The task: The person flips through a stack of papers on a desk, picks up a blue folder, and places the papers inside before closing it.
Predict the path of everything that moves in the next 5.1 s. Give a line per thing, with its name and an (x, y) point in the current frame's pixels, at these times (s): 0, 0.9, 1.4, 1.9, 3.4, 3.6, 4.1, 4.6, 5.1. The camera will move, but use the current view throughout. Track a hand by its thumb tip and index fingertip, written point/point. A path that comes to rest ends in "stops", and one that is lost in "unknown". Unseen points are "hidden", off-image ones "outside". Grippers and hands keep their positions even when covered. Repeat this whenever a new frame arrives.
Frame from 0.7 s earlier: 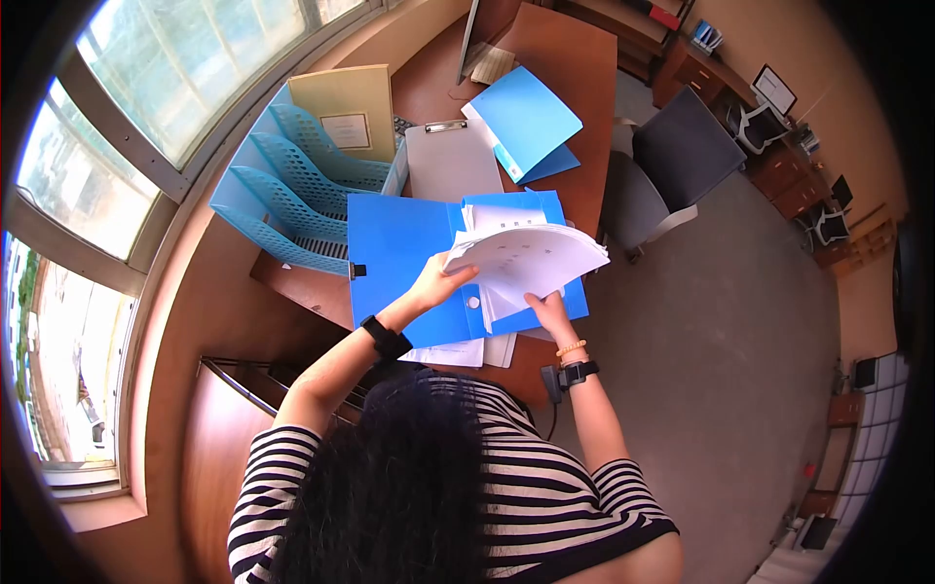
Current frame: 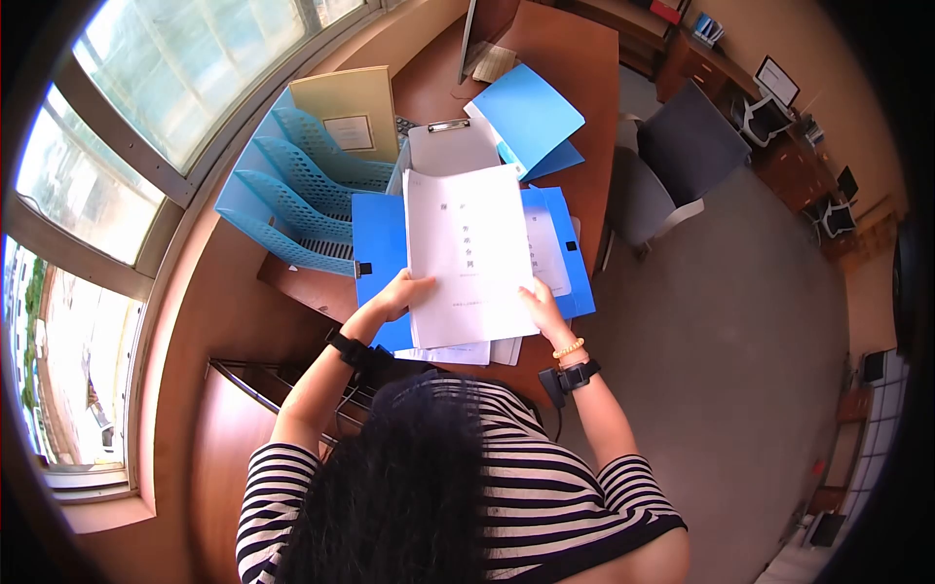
stack of white printed papers: (467, 257) (467, 267) (475, 262) (471, 259) (503, 267) (515, 269) (525, 268) (511, 280) (511, 280)
blue box folder with white label: (552, 270) (552, 270) (477, 267) (479, 268) (469, 263) (469, 265) (474, 264) (469, 257) (468, 254)
left hand: (435, 283)/(441, 275) (432, 284)/(434, 284) (446, 277)/(449, 280) (441, 272)/(441, 271) (458, 258)/(457, 259) (473, 262)/(471, 256) (498, 256)/(490, 259) (451, 240)/(446, 221) (355, 237)/(350, 226)
right hand: (520, 287)/(515, 275) (514, 332)/(519, 310) (515, 332)/(519, 313) (522, 338)/(528, 325) (568, 305)/(591, 279) (572, 299)/(593, 277) (571, 300)/(588, 280) (541, 332)/(571, 322) (541, 336)/(564, 335)

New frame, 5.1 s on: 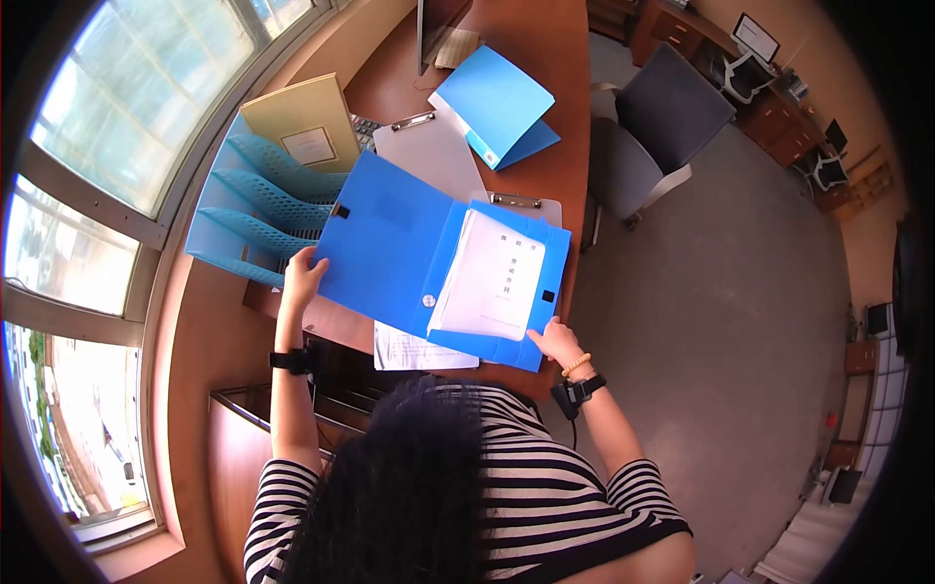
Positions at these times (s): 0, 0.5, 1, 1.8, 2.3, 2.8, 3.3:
blue box folder with white label: (441, 263) (500, 285) (508, 287) (504, 283) (508, 266) (503, 234) (493, 152)
left hand: (325, 259)/(319, 248) (482, 309)/(480, 303) (518, 321)/(518, 311) (461, 305)/(444, 294) (463, 287)/(458, 264) (447, 258)/(450, 240) (450, 184)/(446, 174)
right hand: (529, 334)/(554, 329) (564, 281)/(548, 290) (559, 294)/(558, 300) (548, 296)/(557, 304) (549, 291)/(548, 298) (548, 279)/(546, 269) (556, 193)/(547, 191)

